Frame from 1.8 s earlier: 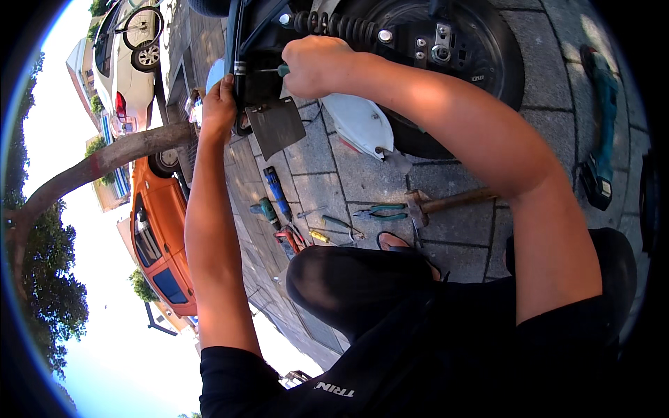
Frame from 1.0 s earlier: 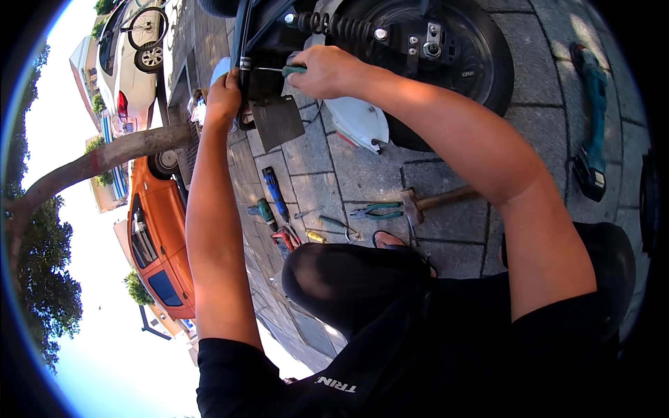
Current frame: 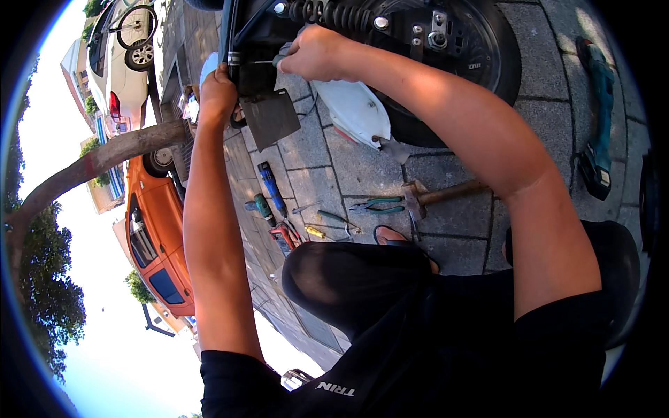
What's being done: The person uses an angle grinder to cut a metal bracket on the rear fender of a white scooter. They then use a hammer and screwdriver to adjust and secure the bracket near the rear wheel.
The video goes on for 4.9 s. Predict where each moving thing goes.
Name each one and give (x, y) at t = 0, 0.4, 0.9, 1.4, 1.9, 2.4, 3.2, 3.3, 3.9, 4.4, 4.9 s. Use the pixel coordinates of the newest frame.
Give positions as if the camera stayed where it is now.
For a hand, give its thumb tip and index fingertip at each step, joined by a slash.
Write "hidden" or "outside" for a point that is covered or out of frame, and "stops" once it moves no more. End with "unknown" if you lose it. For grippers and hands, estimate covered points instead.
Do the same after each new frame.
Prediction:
left hand: (221, 65)/(228, 70) (222, 64)/(227, 70) (222, 63)/(230, 72) (220, 62)/(231, 74) (222, 62)/(229, 75) (225, 67)/(237, 84) (221, 72)/(230, 91) (220, 72)/(229, 89) stops
right hand: (284, 66)/(299, 72) (284, 67)/(298, 71) (291, 73)/(301, 74) (275, 64)/(284, 70) (296, 79)/(301, 63) (275, 72)/(284, 82) (292, 86)/(300, 78) (298, 85)/(301, 75) (280, 77)/(296, 82) (274, 66)/(289, 76) (279, 67)/(284, 80)

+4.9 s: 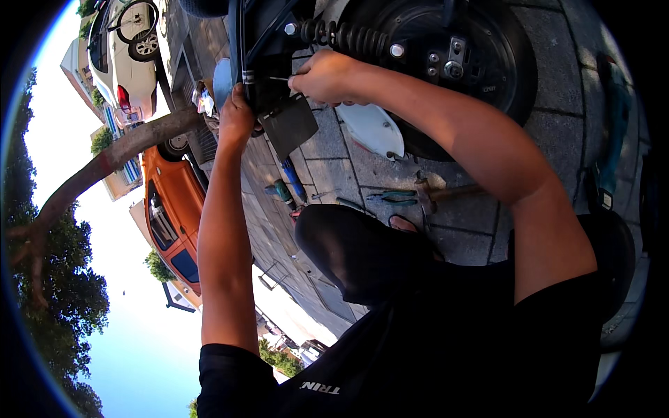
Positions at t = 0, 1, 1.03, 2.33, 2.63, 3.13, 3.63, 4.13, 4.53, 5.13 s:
right hand: (294, 85)/(299, 94) (291, 86)/(304, 87) (291, 86)/(304, 88) (287, 85)/(295, 91) (295, 86)/(310, 95) (289, 82)/(307, 83) (287, 83)/(313, 99) (290, 91)/(311, 103) (312, 103)/(319, 86) (305, 97)/(308, 86)

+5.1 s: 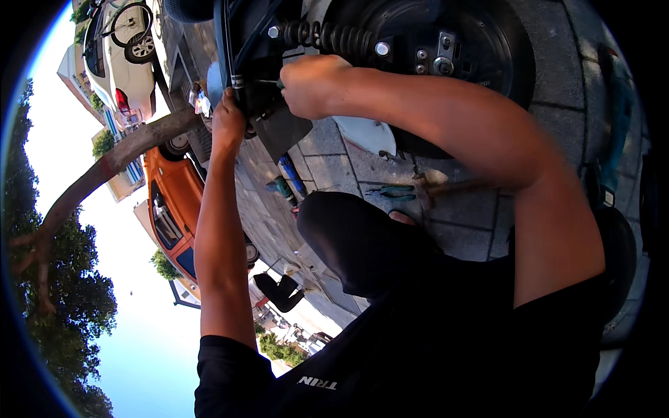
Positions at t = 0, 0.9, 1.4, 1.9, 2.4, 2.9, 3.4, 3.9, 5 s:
right hand: (296, 97)/(299, 86) (279, 95)/(285, 96) (309, 93)/(300, 77) (281, 93)/(301, 101) (285, 103)/(300, 100) (276, 90)/(286, 98) (303, 103)/(298, 84) (278, 100)/(284, 109) (276, 87)/(287, 98)

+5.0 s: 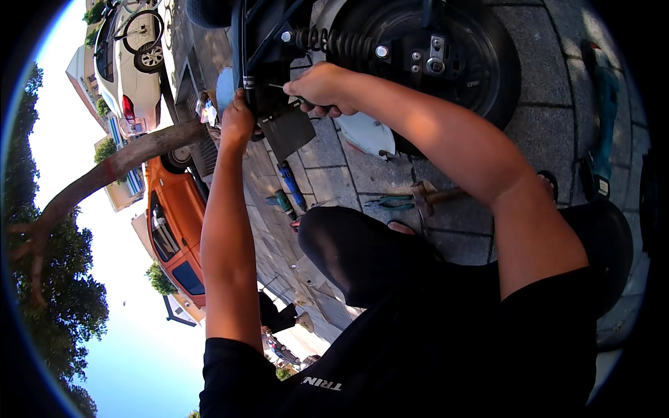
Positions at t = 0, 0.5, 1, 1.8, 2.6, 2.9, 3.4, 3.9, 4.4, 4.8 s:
green-handled screwdriver: (286, 89) (285, 86) (283, 88) (301, 85) (286, 91) (285, 88) (284, 84) (286, 91) stops
left hand: (237, 88)/(247, 102) (237, 91)/(246, 101) (233, 94)/(235, 106) (262, 98)/(244, 98) (268, 93)/(252, 89) (268, 94)/(251, 91) (265, 94)/(249, 90) (268, 89)/(251, 88) stops
right hand: (285, 90)/(294, 101) (295, 99)/(306, 93) (298, 101)/(302, 91) (305, 97)/(324, 97) (289, 95)/(311, 105) (286, 94)/(309, 105) (308, 101)/(316, 95) (289, 98)/(297, 106) (308, 99)/(303, 80) (292, 93)/(308, 100)

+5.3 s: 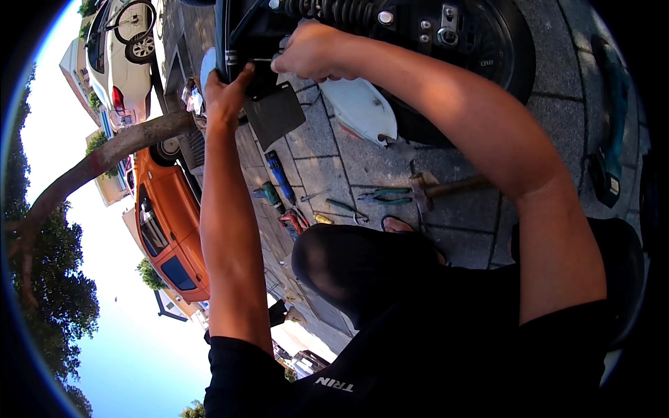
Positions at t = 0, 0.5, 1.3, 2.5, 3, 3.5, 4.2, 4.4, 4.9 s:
right hand: (281, 68)/(300, 75) (307, 69)/(293, 51) (276, 66)/(278, 66) (280, 70)/(296, 71) (293, 74)/(297, 65) (278, 75)/(285, 76) (297, 77)/(294, 60) (269, 70)/(276, 79) (297, 78)/(297, 76)

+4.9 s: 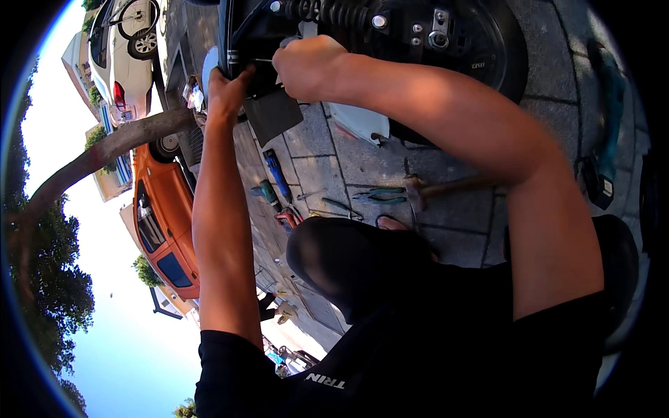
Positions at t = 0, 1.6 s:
green-handled screwdriver: (272, 61) (244, 59)
left hand: (251, 66)/(231, 66) (265, 46)/(252, 44)
right hand: (295, 75)/(294, 73) (278, 89)/(306, 71)

